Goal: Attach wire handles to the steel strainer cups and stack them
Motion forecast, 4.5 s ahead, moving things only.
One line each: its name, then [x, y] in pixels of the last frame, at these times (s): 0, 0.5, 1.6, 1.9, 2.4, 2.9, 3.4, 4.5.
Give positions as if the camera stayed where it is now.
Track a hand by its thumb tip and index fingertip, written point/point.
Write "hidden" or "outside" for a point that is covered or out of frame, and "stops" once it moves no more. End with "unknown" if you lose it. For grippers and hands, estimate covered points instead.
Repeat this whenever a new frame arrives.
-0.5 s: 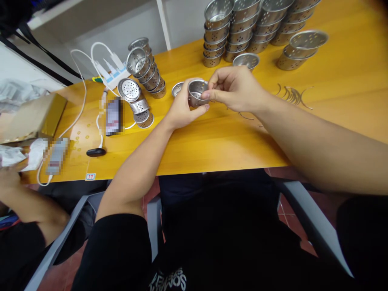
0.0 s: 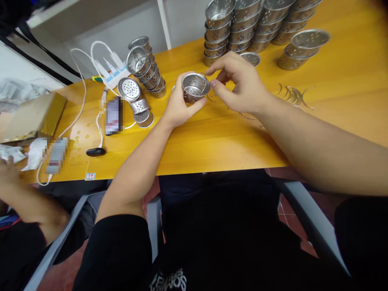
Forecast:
perforated steel strainer cup: [195, 87] [195, 88] [175, 72] [180, 84] stops
perforated steel strainer cup: [250, 59] [250, 59] [250, 59] [250, 59] [250, 59] [242, 67] [204, 75] [194, 84]
curved wire handle: [196, 95] [196, 94] [175, 75] [181, 86] [182, 87] hidden hidden hidden
left hand: [205, 98]/[197, 69] [204, 100]/[196, 71] [179, 83]/[168, 57] [189, 89]/[176, 69] [190, 91]/[173, 71] [194, 92]/[179, 65] [206, 100]/[195, 64] [203, 98]/[192, 69]
right hand: [208, 84]/[204, 78] [202, 95]/[199, 91] [215, 80]/[205, 70] [208, 84]/[206, 72] [211, 82]/[208, 71] [238, 78]/[238, 78] [211, 91]/[209, 92] [250, 95]/[248, 96]

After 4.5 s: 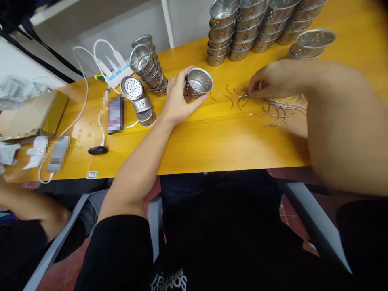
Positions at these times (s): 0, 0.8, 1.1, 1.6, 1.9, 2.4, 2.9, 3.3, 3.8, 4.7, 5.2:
perforated steel strainer cup: [198, 83] [197, 83] [197, 82] [191, 81] [190, 80] [194, 83] [203, 89] stops
curved wire handle: [242, 97] [239, 97] [236, 96] [219, 80] [217, 83] [227, 70] [216, 79] [212, 81] [212, 83] [203, 94] [203, 94]
left hand: [205, 97]/[195, 68] [205, 95]/[195, 68] [204, 95]/[193, 66] [201, 96]/[187, 65] [198, 94]/[182, 60] [199, 97]/[190, 67] [209, 103]/[201, 75] [215, 106]/[204, 78] [216, 111]/[205, 79] [214, 104]/[207, 81] [213, 103]/[207, 80]
right hand: [252, 94]/[250, 96] [250, 95]/[246, 97] [248, 93]/[246, 93] [222, 81]/[220, 80] [223, 86]/[217, 86] [215, 76]/[222, 77] [204, 85]/[210, 87] [202, 85]/[206, 83] [201, 85]/[206, 84] [200, 101]/[208, 92] [208, 95]/[212, 91]

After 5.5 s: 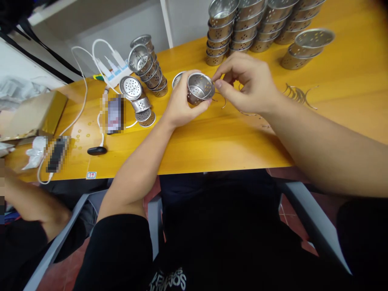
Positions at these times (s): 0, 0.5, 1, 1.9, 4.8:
perforated steel strainer cup: [200, 88] [199, 87] [192, 81] [182, 79] [180, 76]
curved wire handle: [202, 96] [201, 93] [192, 86] hidden hidden
left hand: [208, 102]/[201, 74] [206, 104]/[200, 73] [201, 96]/[189, 66] [194, 92]/[177, 61] [206, 96]/[196, 52]
right hand: [215, 86]/[211, 86] [204, 108]/[198, 97] [207, 96]/[199, 81] [211, 88]/[205, 82] unknown

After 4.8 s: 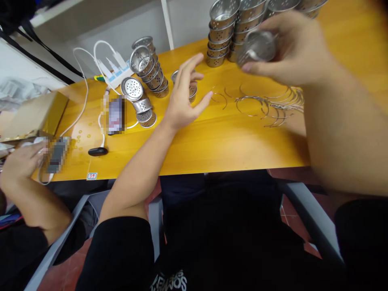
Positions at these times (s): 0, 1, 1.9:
left hand: [207, 96]/[198, 54] [215, 113]/[210, 88] [212, 117]/[207, 84]

